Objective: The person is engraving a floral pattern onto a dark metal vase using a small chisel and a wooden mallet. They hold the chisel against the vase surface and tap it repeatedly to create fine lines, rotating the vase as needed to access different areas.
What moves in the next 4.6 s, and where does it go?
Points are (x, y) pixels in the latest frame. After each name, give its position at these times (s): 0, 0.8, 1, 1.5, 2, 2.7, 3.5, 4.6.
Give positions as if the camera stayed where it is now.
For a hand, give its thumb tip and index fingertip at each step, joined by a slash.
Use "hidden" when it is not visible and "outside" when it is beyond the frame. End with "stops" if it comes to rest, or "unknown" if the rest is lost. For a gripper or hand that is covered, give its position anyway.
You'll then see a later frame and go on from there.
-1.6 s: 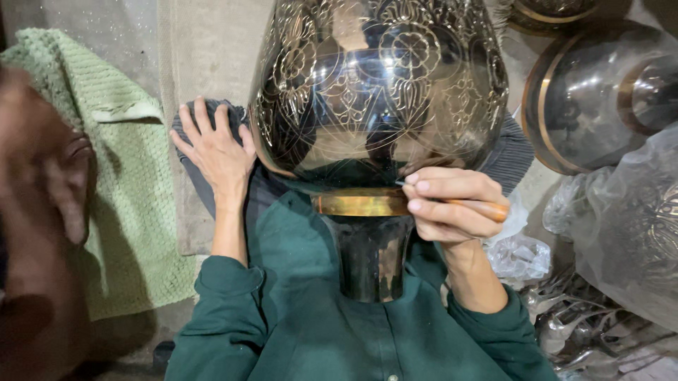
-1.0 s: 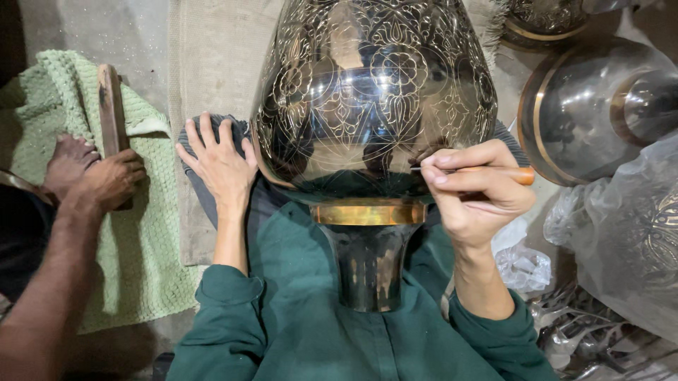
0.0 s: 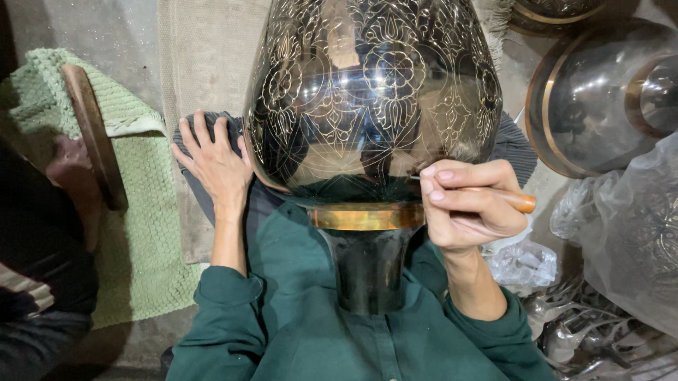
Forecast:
small orange-handled chisel: (479, 193) (468, 204) (484, 181) (488, 159) (486, 160) (483, 136) (461, 185) (437, 178)
right hand: (424, 171)/(434, 192) (421, 185)/(429, 206) (433, 169)/(448, 187) (426, 165)/(438, 174) (426, 174)/(437, 182) (443, 172)/(448, 178) (414, 180)/(424, 183) (385, 158)/(391, 166)

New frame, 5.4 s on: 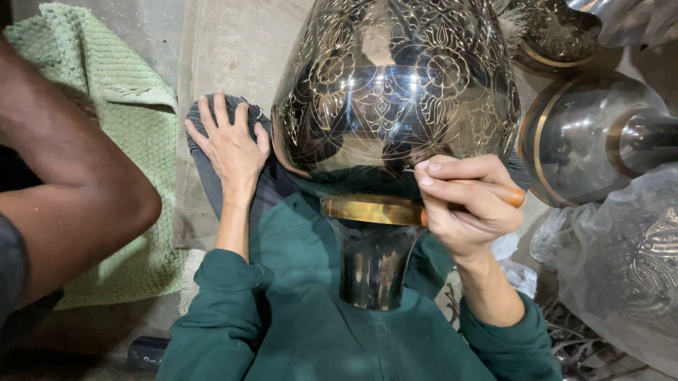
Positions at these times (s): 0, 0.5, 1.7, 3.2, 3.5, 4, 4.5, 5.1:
small orange-handled chisel: (469, 185) (473, 185) (452, 131) (453, 120) (449, 119) (438, 123) (542, 119) (468, 254)
left hand: (257, 129)/(243, 106) (257, 129)/(243, 105) (259, 126)/(241, 104) (256, 126)/(239, 104) (254, 126)/(238, 104) (254, 127)/(238, 105) (258, 126)/(243, 104) (263, 147)/(271, 149)
right hand: (417, 168)/(426, 177) (420, 175)/(427, 183) (420, 160)/(407, 157) (437, 163)/(421, 167) (436, 161)/(423, 166) (443, 166)/(433, 168) (500, 163)/(503, 161) (464, 286)/(421, 239)

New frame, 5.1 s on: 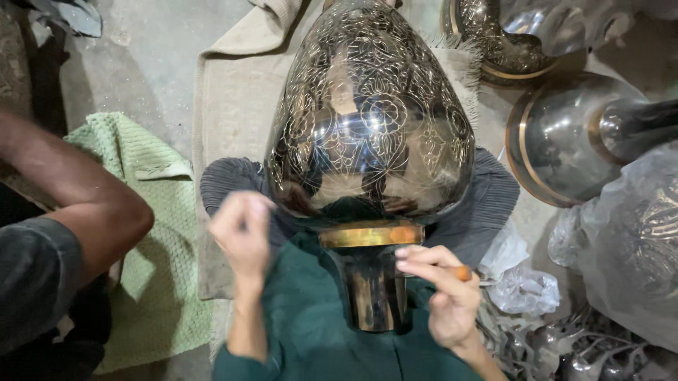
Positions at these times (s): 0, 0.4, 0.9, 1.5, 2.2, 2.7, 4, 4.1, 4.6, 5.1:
small orange-handled chisel: (445, 272) (386, 266) (284, 207) (248, 205) (227, 208) (212, 254) (348, 154) (358, 146) (394, 144) (396, 143)
dark wooden mallet stick: hidden hidden hidden hidden hidden hidden hidden (501, 305) (543, 236) (521, 228)
left hand: (257, 200)/(265, 201) (382, 274)/(392, 262) (298, 206)/(305, 211) (257, 199)/(261, 205) (228, 207)/(228, 203) (218, 248)/(217, 247) (358, 167)/(356, 148) (374, 162)/(369, 136) (412, 164)/(405, 141) (408, 161)/(407, 127)
right hand: (439, 302)/(405, 263) (460, 324)/(482, 239) (458, 278)/(472, 277) (509, 223)/(530, 210) (477, 235)/(471, 226) (445, 260)/(454, 248) (479, 270)/(483, 258) (495, 280)/(492, 281) (483, 271)/(492, 260) (468, 256)/(472, 244)

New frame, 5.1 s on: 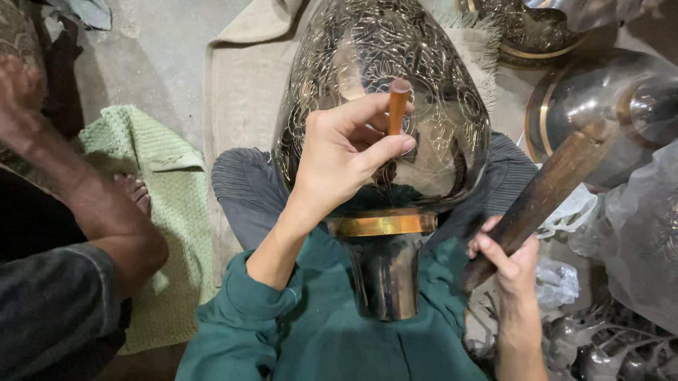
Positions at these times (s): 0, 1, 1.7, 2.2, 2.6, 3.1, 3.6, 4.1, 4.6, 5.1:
small orange-handled chisel: (395, 122) (354, 82) (367, 88) (362, 84) (364, 87) (367, 89) (387, 91) (419, 123) (421, 112) (401, 98)
dark wooden mallet stick: (538, 206) (589, 167) (534, 124) (508, 94) (480, 2) outside (578, 55) (618, 167) (536, 151) (630, 81)
left hand: (408, 140)/(406, 104) (372, 103)/(365, 73) (383, 105)/(374, 63) (379, 100)/(367, 59) (378, 102)/(366, 65) (382, 103)/(373, 66) (398, 113)/(396, 69) (410, 146)/(440, 110) (412, 135)/(440, 99) (402, 116)/(410, 84)
right hand: (481, 238)/(485, 225) (516, 207)/(528, 195) (531, 170)/(553, 146) (565, 116)/(552, 78) (562, 70)/(545, 35) (554, 37)/(533, 4) (587, 114)/(570, 69) (558, 186)/(591, 169) (546, 186)/(573, 153) (599, 154)/(601, 130)

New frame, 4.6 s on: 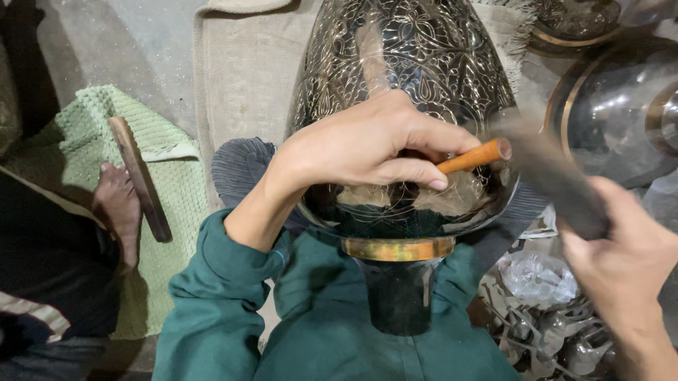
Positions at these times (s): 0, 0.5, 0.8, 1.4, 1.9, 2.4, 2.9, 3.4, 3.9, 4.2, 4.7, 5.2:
small orange-handled chisel: (458, 163) (436, 143) (404, 139) (372, 155) (387, 125) (404, 115) (414, 137) (441, 144) (445, 148) (407, 131) (431, 148) (429, 141)
dark wooden mallet stick: (556, 180) (659, 103) (518, 88) (487, 90) (517, 57) (605, 30) (582, 92) (644, 150) (627, 132) (542, 86) (572, 109) (544, 133)
left hand: (446, 188)/(479, 150) (436, 165)/(447, 128) (416, 154)/(405, 122) (395, 155)/(373, 146) (409, 141)/(390, 94) (422, 139)/(408, 94) (427, 160)/(433, 96) (433, 172)/(467, 123) (438, 179)/(461, 131) (419, 160)/(415, 112) (426, 175)/(443, 132) (438, 170)/(442, 124)
right hand: (562, 216)/(596, 188) (612, 175)/(618, 150) (604, 112)/(600, 90) (590, 98)/(558, 54) (605, 101)/(567, 48) (590, 106)/(573, 55) (570, 162)/(598, 105) (572, 195)/(592, 190) (575, 178)/(613, 143) (604, 138)/(611, 90) (584, 179)/(597, 121) (575, 176)/(579, 134)

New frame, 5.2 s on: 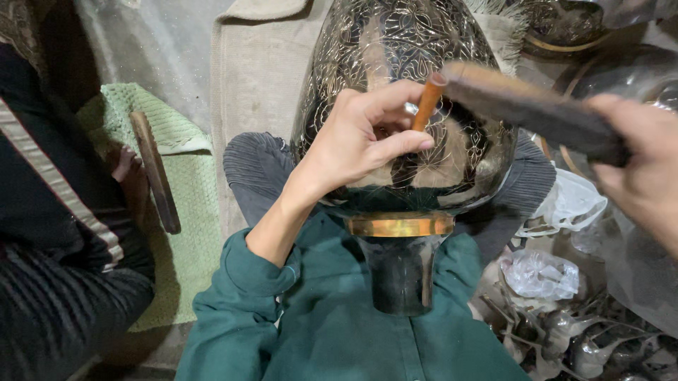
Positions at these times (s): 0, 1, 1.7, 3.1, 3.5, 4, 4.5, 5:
small orange-handled chisel: (423, 113) (450, 185) (441, 191) (445, 172) (442, 153) (422, 132) (415, 134) (407, 138)
dark wooden mallet stick: (535, 111) (532, 234) (591, 277) (532, 198) (561, 183) (555, 112) (575, 77) (536, 121)
left hand: (432, 141)/(435, 96) (432, 197)/(445, 179) (420, 199)/(451, 193) (432, 185)/(474, 163) (435, 173)/(466, 141) (423, 155)/(435, 114) (416, 152)/(425, 115) (411, 157)/(416, 119)
right hand: (568, 152)/(569, 109) (528, 233)/(553, 231) (528, 238)/(547, 238) (536, 213)/(573, 189) (565, 214)/(592, 172) (587, 168)/(593, 113) (582, 153)/(582, 84) (597, 160)/(578, 101)

